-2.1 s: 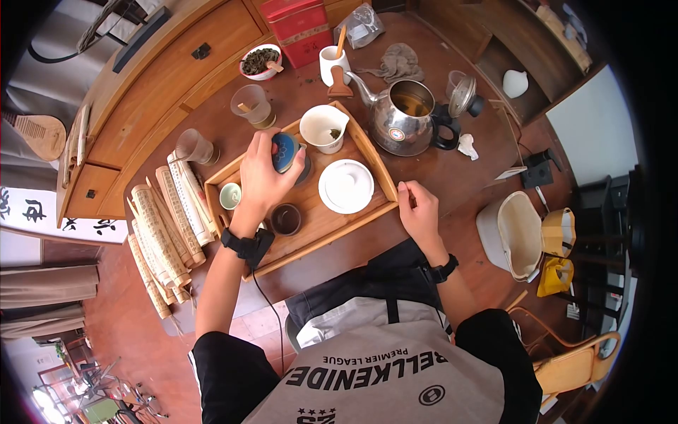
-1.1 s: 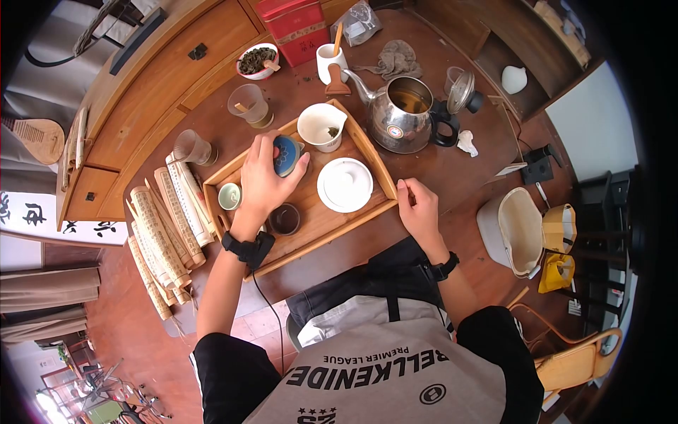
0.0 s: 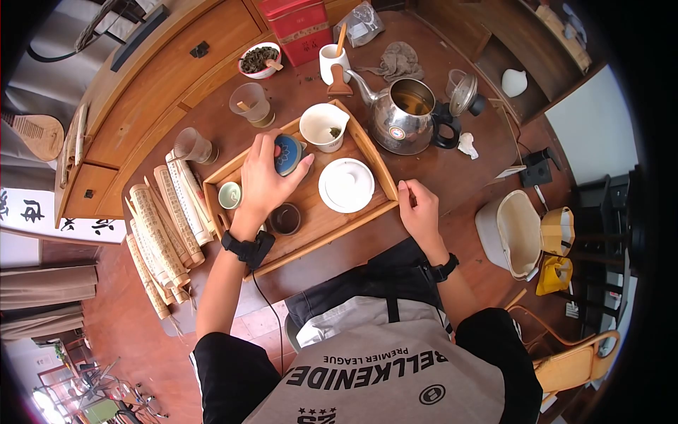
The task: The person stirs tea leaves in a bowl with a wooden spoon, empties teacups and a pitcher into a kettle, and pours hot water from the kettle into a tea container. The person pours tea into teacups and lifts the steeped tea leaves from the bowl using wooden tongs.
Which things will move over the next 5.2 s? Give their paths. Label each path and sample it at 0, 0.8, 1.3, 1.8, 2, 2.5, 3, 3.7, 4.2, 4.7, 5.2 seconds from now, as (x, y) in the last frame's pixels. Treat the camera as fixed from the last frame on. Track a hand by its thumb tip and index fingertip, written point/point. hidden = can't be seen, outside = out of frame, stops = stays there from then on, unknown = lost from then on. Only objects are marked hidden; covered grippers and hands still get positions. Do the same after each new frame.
blue ceramic lid with red knob: (287, 155) (283, 156) (281, 156) (259, 156) (246, 156) (225, 164) (211, 156) (217, 150) (225, 147) (216, 147) (200, 151)
left hand: (310, 159)/(282, 135) (295, 158)/(281, 137) (280, 157)/(275, 147) (255, 156)/(246, 151) (240, 153)/(236, 153) (212, 162)/(214, 156) (197, 157)/(201, 147) (184, 157)/(206, 148) (189, 157)/(214, 147) (184, 158)/(203, 146) (172, 163)/(186, 153)

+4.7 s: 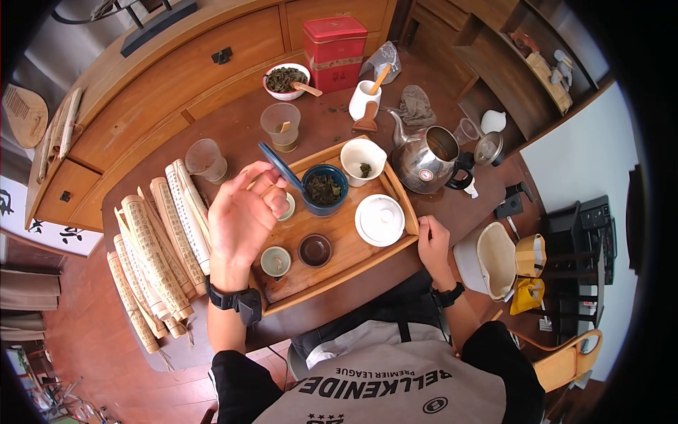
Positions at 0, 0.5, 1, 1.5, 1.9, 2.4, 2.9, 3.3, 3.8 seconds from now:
blue ceramic lid with red knob: (282, 167) (267, 168) (253, 195) (248, 204) (244, 212) (255, 196) (246, 207) (244, 210) (259, 185)
left hand: (238, 173)/(265, 164) (223, 177)/(251, 168) (209, 186)/(238, 170) (216, 186)/(240, 173) (227, 184)/(238, 172) (229, 176)/(244, 168) (226, 179)/(241, 173) (227, 182)/(239, 178) (226, 174)/(245, 167)

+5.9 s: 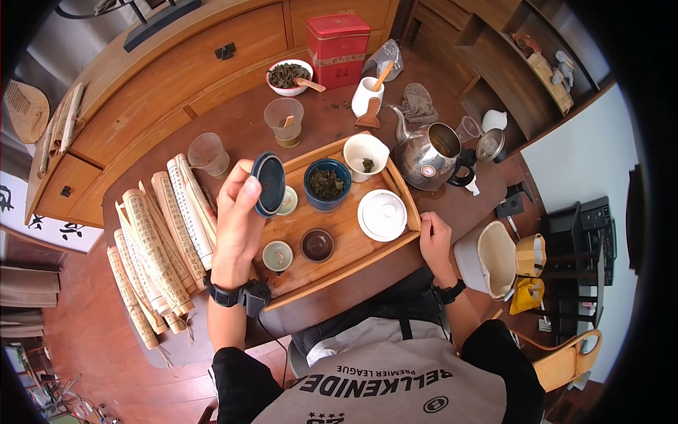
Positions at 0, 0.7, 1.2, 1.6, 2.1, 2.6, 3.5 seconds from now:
blue ceramic lid with red knob: (268, 184) (270, 187) (267, 189) (273, 201) (337, 181) (344, 180) (342, 177)
left hand: (251, 175)/(262, 172) (247, 180)/(266, 167) (243, 177)/(263, 168) (235, 187)/(263, 172) (356, 188)/(328, 178) (363, 191)/(339, 175) (361, 187)/(337, 173)

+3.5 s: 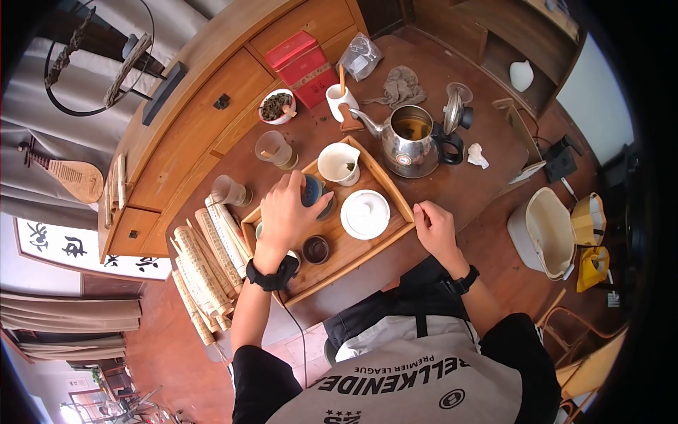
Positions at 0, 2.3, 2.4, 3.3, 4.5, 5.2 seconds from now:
left hand: (328, 195)/(301, 189) (324, 204)/(296, 179) (326, 203)/(298, 175) (311, 178)/(313, 173) stops

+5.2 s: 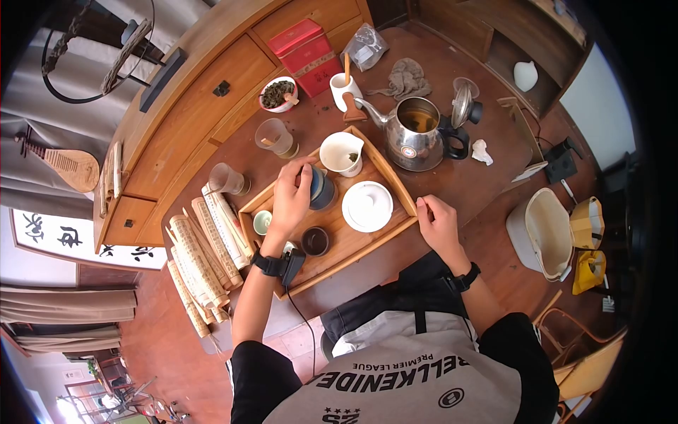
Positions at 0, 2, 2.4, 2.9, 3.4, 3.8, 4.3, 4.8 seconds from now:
left hand: (308, 167)/(314, 161) (308, 168)/(312, 161) (309, 168)/(312, 162) (309, 168)/(313, 162) (311, 168)/(312, 162) (302, 168)/(301, 159) (230, 267)/(247, 287) (190, 305)/(226, 294)

